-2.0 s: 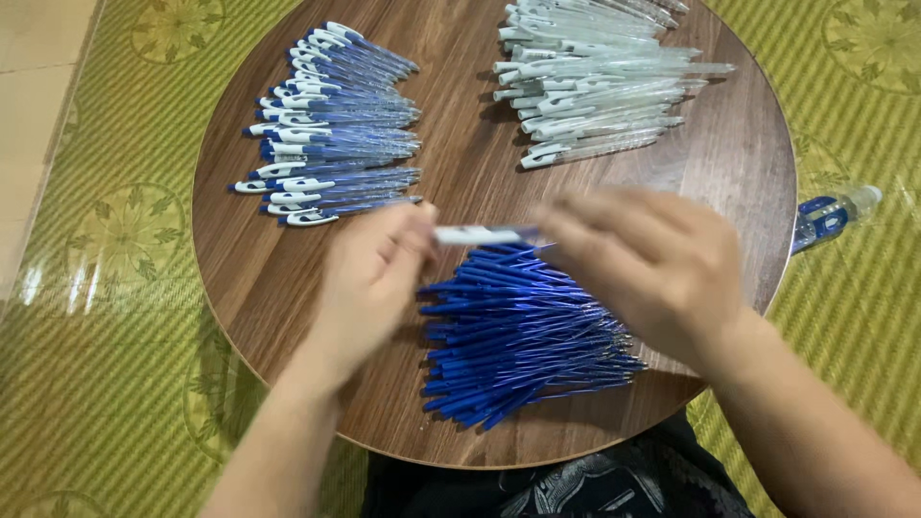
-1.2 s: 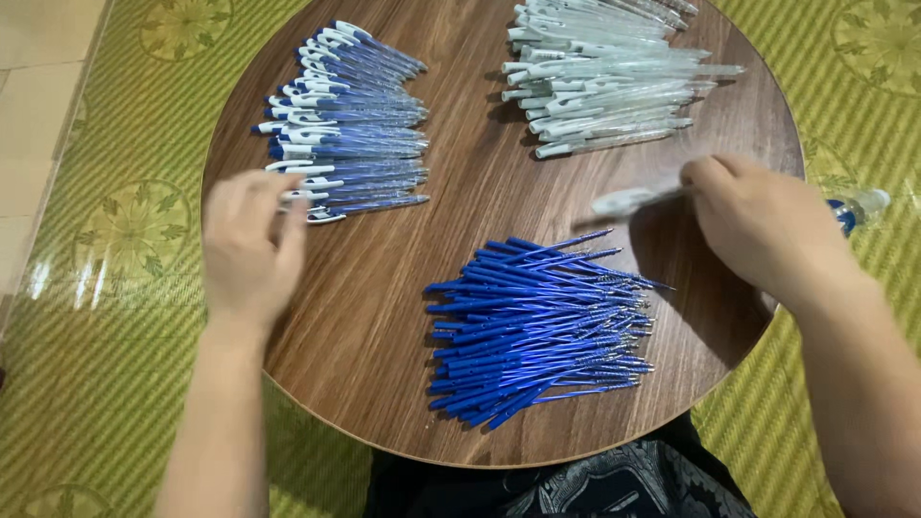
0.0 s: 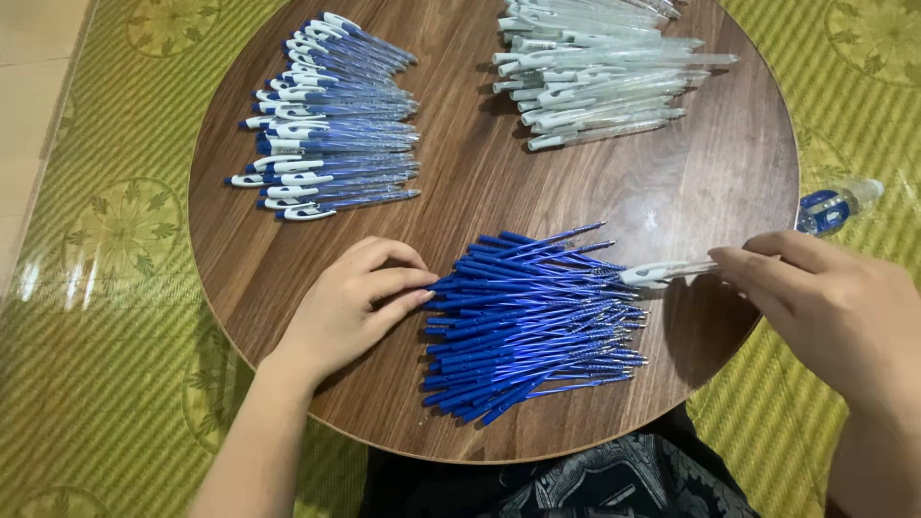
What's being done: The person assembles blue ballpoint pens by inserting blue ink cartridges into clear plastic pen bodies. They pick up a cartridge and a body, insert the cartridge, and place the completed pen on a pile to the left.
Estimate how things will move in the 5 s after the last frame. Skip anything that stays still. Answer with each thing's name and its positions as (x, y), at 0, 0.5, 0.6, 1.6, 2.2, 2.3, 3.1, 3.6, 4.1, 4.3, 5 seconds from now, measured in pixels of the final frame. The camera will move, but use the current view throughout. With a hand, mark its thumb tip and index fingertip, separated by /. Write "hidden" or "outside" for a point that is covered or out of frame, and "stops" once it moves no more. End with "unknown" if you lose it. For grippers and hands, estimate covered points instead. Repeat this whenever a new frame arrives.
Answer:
clear pen body with white clip: (704, 268) (651, 260) (629, 258) (554, 217) (563, 221) (564, 221) (635, 178) (703, 170) (753, 241) (744, 243) (721, 245)
blue ink cartridge: hidden hidden hidden (543, 217) (551, 223) (552, 223) (534, 197) (493, 237) hidden hidden hidden
left hand: (429, 295)/(437, 285) (429, 294)/(438, 285) (431, 289)/(439, 278) (449, 220)/(450, 224) (449, 215)/(453, 208) (450, 216)/(453, 209) (411, 200)/(425, 219) (476, 246)/(480, 245) (500, 272)/(502, 268) (503, 276)/(505, 274) (514, 275)/(519, 272)
right hand: (728, 272)/(721, 259) (684, 262)/(665, 255) (667, 258)/(642, 247) (565, 227)/(566, 206) (588, 236)/(607, 197) (585, 238)/(606, 203) (668, 174)/(683, 164) (763, 143)/(767, 146) (805, 211)/(805, 231) (792, 212)/(792, 231) (763, 216)/(763, 232)

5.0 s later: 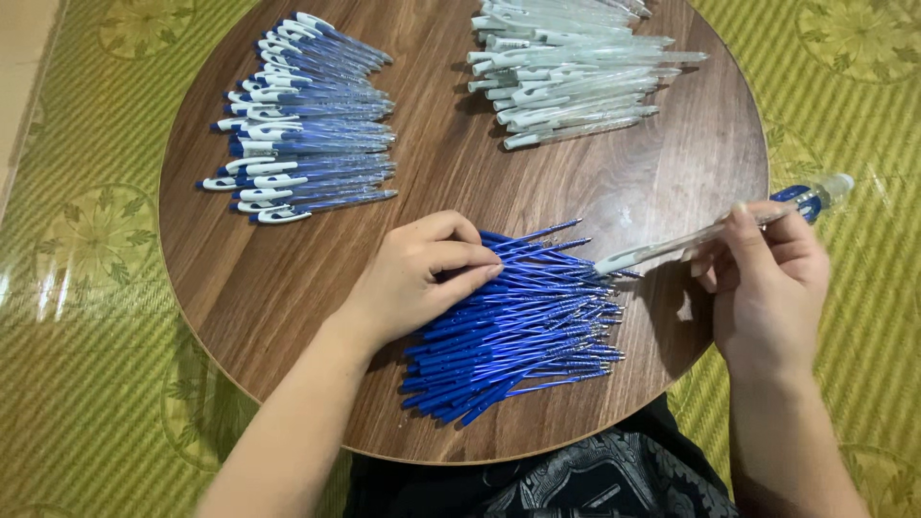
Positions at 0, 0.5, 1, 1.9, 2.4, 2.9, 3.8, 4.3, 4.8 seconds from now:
clear pen body with white clip: (695, 237) (702, 240) (715, 225) (520, 249) (564, 199) (381, 151) (336, 204) stops
blue ink cartridge: (561, 266) (559, 267) (559, 263) (508, 249) (552, 200) (371, 152) (331, 205) stops
clear pen body with white clip: hidden hidden hidden hidden hidden hidden (640, 207) (648, 205) (618, 205)
blue ink cartridge: hidden hidden hidden hidden hidden (479, 262) (477, 254) (468, 235) (468, 247)
left hand: (494, 271)/(499, 268) (492, 268)/(496, 266) (491, 263)/(495, 260) (384, 164)/(437, 163) (437, 197)/(444, 200) (281, 151)/(276, 152) (397, 293)/(399, 279) (380, 273)/(382, 271) (384, 278)/(387, 274)
right hand: (734, 208)/(735, 224) (741, 209)/(747, 227) (759, 199)/(760, 219) (547, 252)/(550, 241) (616, 196)/(619, 197) (614, 171)/(610, 132) (642, 216)/(631, 200) (652, 209)/(641, 200) (617, 212)/(611, 201)

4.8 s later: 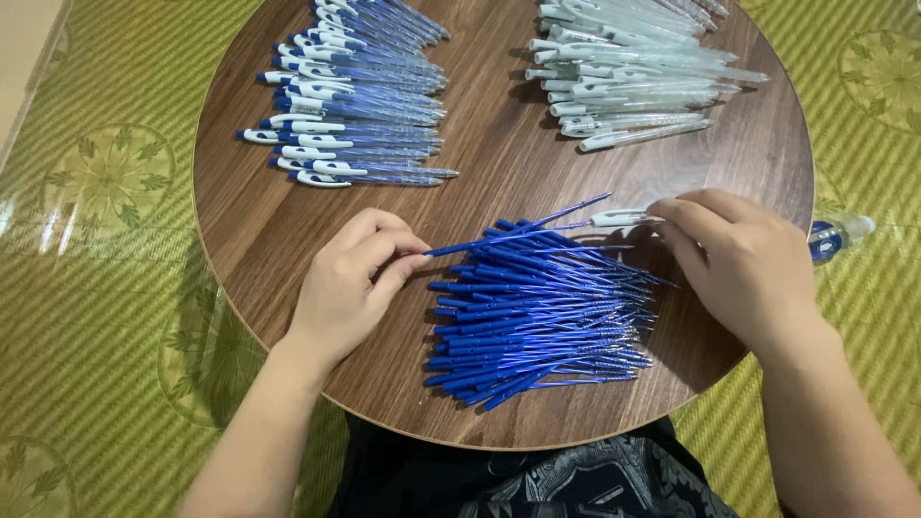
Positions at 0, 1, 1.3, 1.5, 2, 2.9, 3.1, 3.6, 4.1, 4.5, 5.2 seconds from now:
clear pen body with white clip: (665, 216) (569, 250) (578, 229) (578, 99) (581, 137) (576, 157) (578, 155) (575, 145) (578, 147) (576, 152) (576, 161)
blue ink cartridge: (511, 237) (558, 250) (568, 230) (566, 100) (567, 140) (563, 158) (563, 156) (561, 148) (565, 149) (562, 154) (563, 163)
left hand: (422, 257)/(425, 254) (485, 263)/(477, 258) (485, 239)/(490, 236) (478, 108)/(477, 117) (501, 152)/(497, 148) (481, 138)/(467, 187) (483, 139)/(480, 196) (492, 158)/(490, 163) (496, 164)/(495, 153) (489, 151)/(484, 162) (496, 162)/(484, 180)
right hand: (663, 223)/(657, 212) (575, 259)/(558, 234) (574, 224)/(565, 222) (551, 115)/(565, 109) (563, 136)/(563, 121) (562, 132)/(580, 162) (566, 124)/(593, 164) (550, 144)/(561, 134) (552, 146)/(566, 137) (546, 150)/(560, 138) (553, 152)/(563, 146)

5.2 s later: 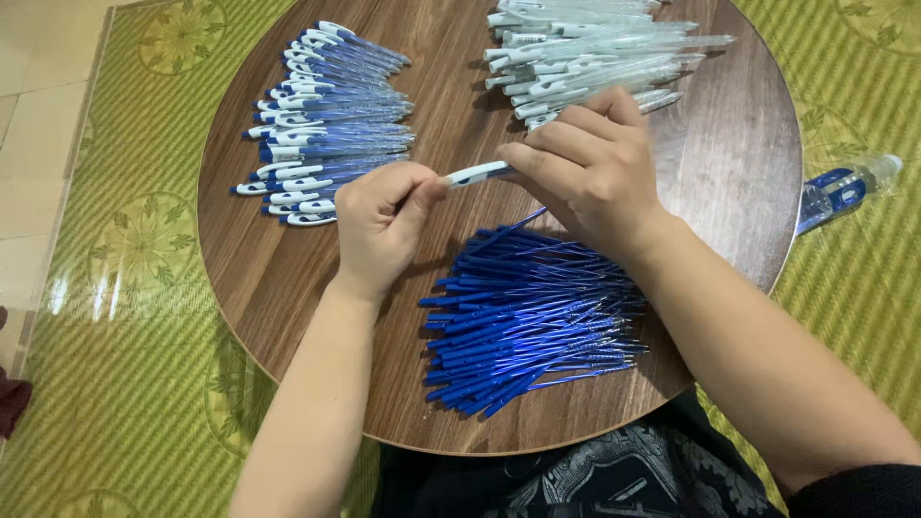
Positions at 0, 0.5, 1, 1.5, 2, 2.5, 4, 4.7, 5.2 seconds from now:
clear pen body with white clip: (521, 164) (519, 156) (521, 156) (519, 158) (527, 146) (525, 152) (521, 160) stops
left hand: (444, 178)/(442, 196) (448, 186)/(442, 193) (433, 172)/(437, 186) (432, 163)/(420, 204) (430, 158)/(421, 198) (419, 156)/(429, 204) (436, 163)/(445, 202) (429, 158)/(439, 203) (423, 161)/(431, 186)
right hand: (494, 160)/(503, 152) (493, 158)/(508, 151) (495, 160)/(507, 147) (499, 149)/(509, 148) (504, 151)/(515, 136) (499, 150)/(510, 143) (496, 152)/(506, 145) (488, 160)/(502, 149) (486, 166)/(498, 149)

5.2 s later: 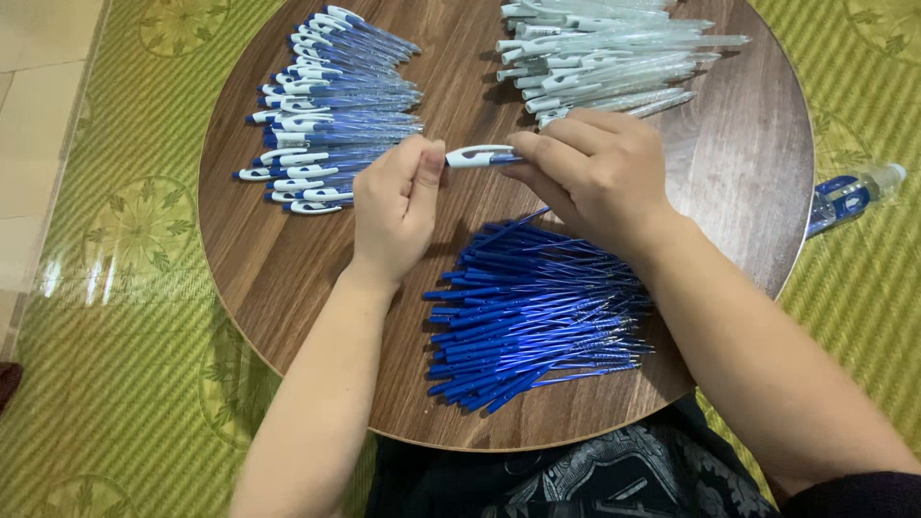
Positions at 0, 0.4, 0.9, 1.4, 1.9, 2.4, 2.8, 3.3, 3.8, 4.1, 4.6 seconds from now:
clear pen body with white clip: (527, 154) (357, 130) (345, 127) hidden hidden hidden hidden hidden hidden hidden hidden
blue ink cartridge: (517, 155) (351, 130) (341, 129) hidden hidden hidden hidden hidden hidden hidden hidden
clear pen body with white clip: (629, 114) (621, 118) (606, 131) (695, 139) (671, 150) (676, 164) (686, 173) (689, 183) (661, 201) (647, 221) (609, 204)
blue ink cartridge: hidden (531, 217) (531, 217) (531, 217) (529, 225) (529, 230) (531, 230) (536, 234) (550, 214) (600, 226) (605, 203)
left hand: (436, 150)/(442, 177) (269, 113)/(284, 129) (253, 131)/(261, 148) (462, 232)/(453, 227) (467, 265)/(466, 253) (467, 263)/(461, 256) (466, 260)/(457, 255) (468, 262)/(457, 260) (480, 228)/(477, 225) (536, 241)/(522, 241) (509, 197)/(508, 208)
right hand: (500, 158)/(512, 141) (609, 129)/(585, 104) (586, 143)/(577, 123) (655, 169)/(638, 161) (630, 178)/(611, 170) (637, 192)/(618, 186) (645, 202)/(626, 194) (648, 211)/(628, 207) (627, 213)/(601, 204) (617, 240)/(623, 210) (577, 229)/(594, 187)

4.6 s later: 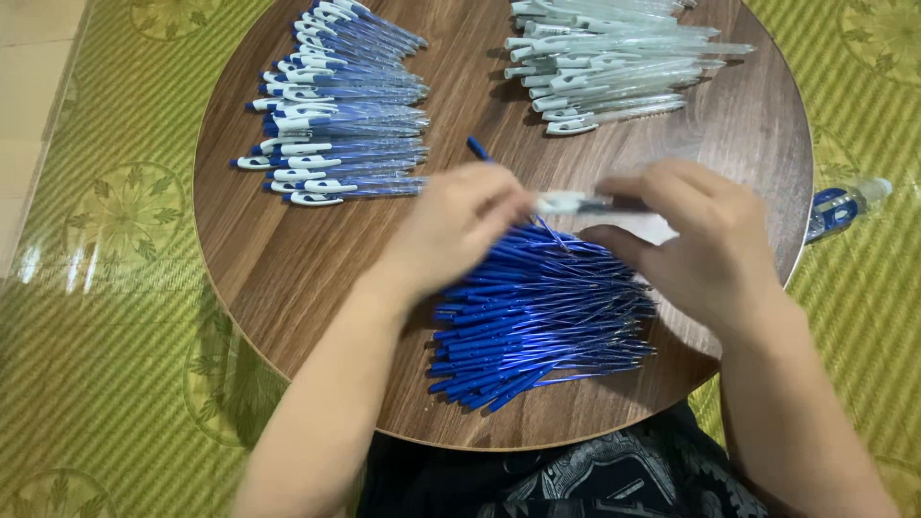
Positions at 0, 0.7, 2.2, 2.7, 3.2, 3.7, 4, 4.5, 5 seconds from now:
clear pen body with white clip: (622, 206) (376, 136) hidden hidden hidden hidden hidden hidden hidden
blue ink cartridge: (610, 206) (370, 136) hidden hidden hidden hidden hidden hidden hidden
clear pen body with white clip: hidden (634, 158) (641, 221) (674, 211) (665, 206) (647, 203) (615, 194) (676, 210) (641, 202)
left hand: (518, 196)/(516, 208) (321, 125)/(316, 115) (482, 199)/(476, 200) (471, 201)/(472, 176) (465, 195)/(461, 192) (466, 197)/(462, 194) (477, 196)/(470, 194) stops
right hand: (585, 230)/(604, 189) (636, 161)/(631, 155) (639, 223)/(631, 221) (677, 217)/(667, 206) (662, 210)/(656, 202) (643, 207)/(636, 202) (606, 199)/(597, 195) (668, 215)/(661, 206) (638, 207)/(628, 200)

